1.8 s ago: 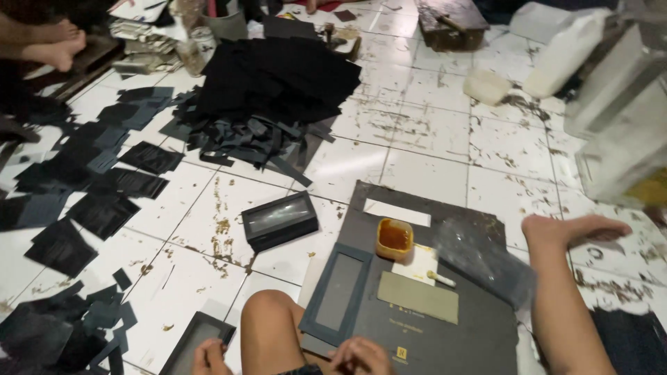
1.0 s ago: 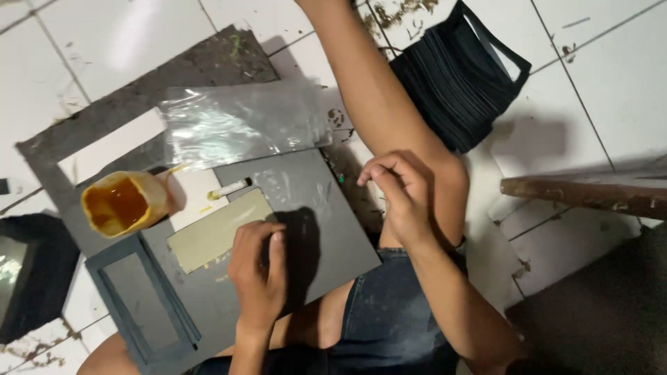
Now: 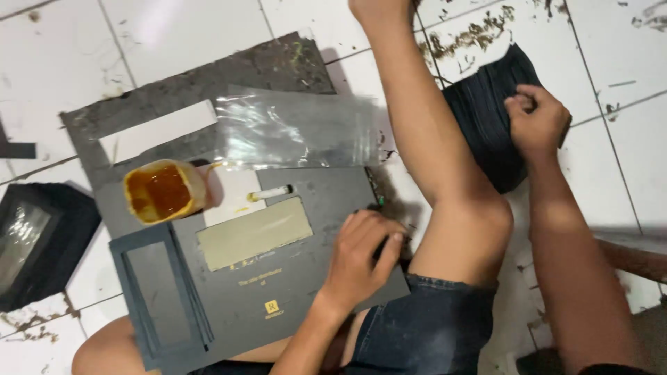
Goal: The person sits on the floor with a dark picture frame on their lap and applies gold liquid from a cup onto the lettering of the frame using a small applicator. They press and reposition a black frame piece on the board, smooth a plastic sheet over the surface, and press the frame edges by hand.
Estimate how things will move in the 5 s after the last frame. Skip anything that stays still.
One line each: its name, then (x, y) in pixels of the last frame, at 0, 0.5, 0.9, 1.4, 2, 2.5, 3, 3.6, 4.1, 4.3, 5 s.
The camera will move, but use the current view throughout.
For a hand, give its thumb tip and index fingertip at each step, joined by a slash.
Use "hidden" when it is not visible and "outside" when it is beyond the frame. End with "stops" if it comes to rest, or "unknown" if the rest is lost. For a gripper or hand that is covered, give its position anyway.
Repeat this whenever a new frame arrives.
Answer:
dark blue-grey rectangular frame piece: (162, 295) (162, 295) (162, 295) (162, 295) (163, 254) (146, 259) (225, 325) (251, 291) (242, 290) stops
dark blue-grey rectangular frame piece: hidden hidden hidden hidden hidden hidden (117, 319) (117, 319) (111, 314) (105, 305) (102, 284)
left hand: (398, 236)/(401, 234) (194, 357)/(194, 350) (171, 329)/(104, 322) (184, 309)/(122, 302) (186, 286)/(153, 272) (159, 306)/(155, 291) outside (195, 352)/(181, 330) (84, 349)/(69, 335) (67, 338)/(68, 328) (70, 318)/(76, 308)
right hand: (513, 102)/(520, 92) (550, 90)/(550, 80) (396, 217)/(393, 201) (233, 352)/(228, 345) (269, 298)/(259, 288) (258, 322)/(249, 311) (306, 276)/(254, 264) (325, 291)/(326, 266) (315, 294)/(311, 272) (313, 296)/(310, 276) (297, 303)/(293, 284)

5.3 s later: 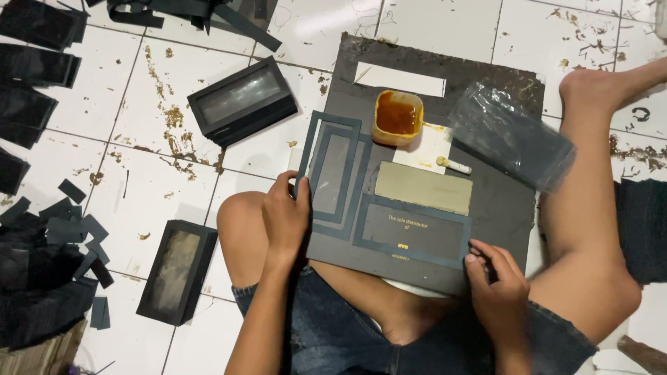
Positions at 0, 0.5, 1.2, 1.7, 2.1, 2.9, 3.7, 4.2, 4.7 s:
dark blue-grey rectangular frame piece: (413, 230) (413, 230) (413, 230) (413, 241) (414, 238) (415, 244) (415, 259) stops
dark blue-grey rectangular frame piece: (329, 169) (329, 167) (338, 157) (334, 167) stops
small white glue applicator: (454, 166) (454, 166) (454, 166) (454, 166) (454, 166) (454, 166) (454, 170) (457, 192) (426, 143)
left hand: (303, 181)/(297, 176) (306, 181)/(296, 172) (321, 179)/(299, 152) (379, 260)/(385, 236) (376, 260)/(384, 247) (371, 251)/(374, 235) (377, 160)/(368, 116) (388, 170)/(375, 108) (391, 174)/(375, 110)
right hand: (473, 259)/(474, 245) (469, 260)/(472, 245) (475, 263)/(477, 250) (455, 269)/(466, 243) (455, 273)/(461, 247) (456, 274)/(464, 248) (453, 185)/(454, 160) (461, 194)/(469, 175) (427, 149)/(433, 131)

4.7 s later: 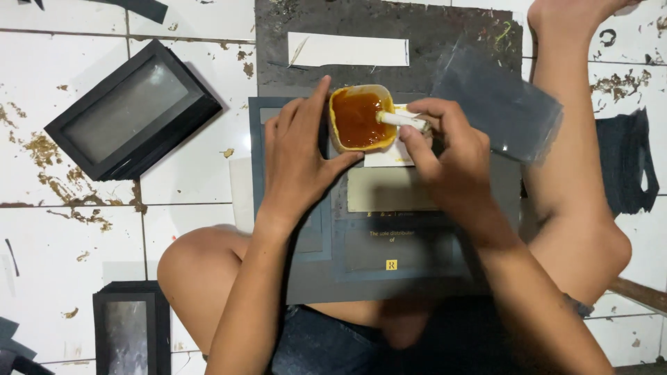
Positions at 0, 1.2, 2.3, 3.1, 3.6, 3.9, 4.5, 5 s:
small white glue applicator: (402, 121) (408, 185) (486, 233) (429, 238) (382, 242) (360, 244) (411, 158) (413, 142)
left hand: (359, 159)/(326, 81) (359, 155)/(327, 90) (346, 271)/(348, 258) (345, 270)/(348, 262) (342, 272)/(344, 264) (340, 273)/(341, 263) (334, 278)/(334, 264) (318, 290)/(321, 279)
right hand: (407, 134)/(414, 109) (420, 180)/(416, 176) (489, 233)/(491, 230) (430, 239)/(430, 234) (383, 241)/(382, 238) (356, 242)/(356, 238) (427, 160)/(426, 150) (428, 127)/(431, 125)

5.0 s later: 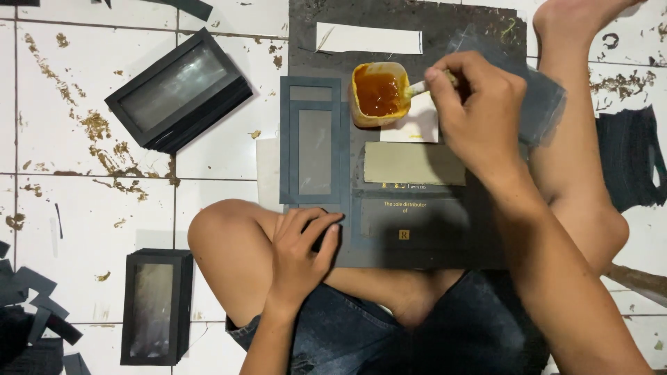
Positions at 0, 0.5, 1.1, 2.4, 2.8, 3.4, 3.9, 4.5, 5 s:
small white glue applicator: (423, 86) (432, 174) (381, 193) (380, 246) (445, 183) (403, 82) (448, 153) (503, 211) (502, 206)
left hand: (335, 227)/(339, 216) (340, 158)/(341, 151) (360, 180)/(347, 165) (361, 182)/(349, 166) (365, 177)/(355, 162) (358, 168)/(353, 154) (362, 167)/(357, 155) (379, 176)/(380, 168) (352, 204)/(359, 200)
right hand: (435, 72)/(438, 71) (447, 155)/(441, 158) (383, 188)/(384, 188) (377, 250)/(378, 246) (453, 189)/(456, 179) (407, 78)/(410, 75) (459, 145)/(455, 147) (504, 214)/(504, 204) (499, 207)/(499, 203)

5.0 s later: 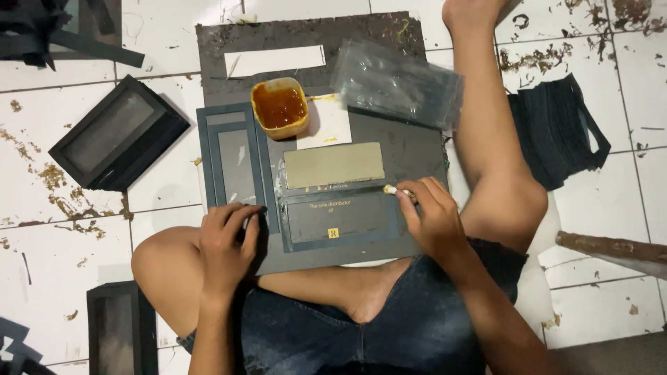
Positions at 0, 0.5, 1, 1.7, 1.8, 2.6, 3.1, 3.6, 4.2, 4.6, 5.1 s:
small white glue applicator: (399, 192) (399, 206) (399, 203) (398, 220) (399, 224) (431, 172) (428, 138) (416, 103) (311, 97) (298, 97) (338, 134)
left hand: (257, 213)/(261, 209) (262, 214)/(264, 209) (380, 165)/(373, 163) (383, 172)/(382, 169) (385, 170)/(384, 167) (245, 204)/(260, 194) (178, 205)/(186, 192) (200, 210)/(206, 200) (194, 202)/(210, 200) (189, 196)/(210, 212) (182, 198)/(204, 208)
right hand: (398, 193)/(395, 189) (398, 207)/(397, 205) (400, 208)/(398, 200) (399, 218)/(399, 215) (399, 220)/(399, 219) (448, 171)/(442, 165) (444, 127)/(437, 126) (429, 106)/(426, 94) (323, 95)/(319, 84) (298, 91)/(301, 85) (340, 127)/(340, 124)

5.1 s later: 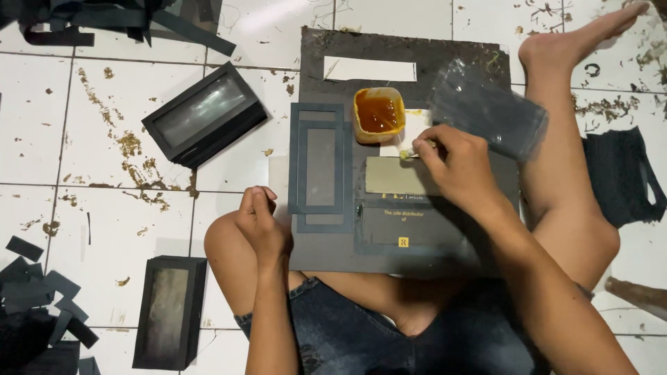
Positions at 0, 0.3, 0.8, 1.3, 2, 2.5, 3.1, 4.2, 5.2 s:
small white glue applicator: (416, 153) (468, 200) (483, 251) (463, 255) (418, 256) (389, 253) (376, 253) (474, 168) (464, 152)
left hand: (257, 188)/(275, 201) (261, 193)/(278, 206) (306, 225)/(311, 231) (339, 246)/(335, 240) (356, 248)/(347, 237) (354, 249)/(344, 237) (354, 251)/(344, 239) (363, 259)/(364, 247) (352, 244)/(355, 236)
right hand: (420, 147)/(420, 144) (481, 193)/(475, 186) (487, 255)/(488, 248) (461, 256)/(461, 251) (415, 256)/(414, 253) (386, 254)/(383, 251) (373, 254)/(372, 251) (483, 180)/(481, 168) (537, 192)/(536, 182)

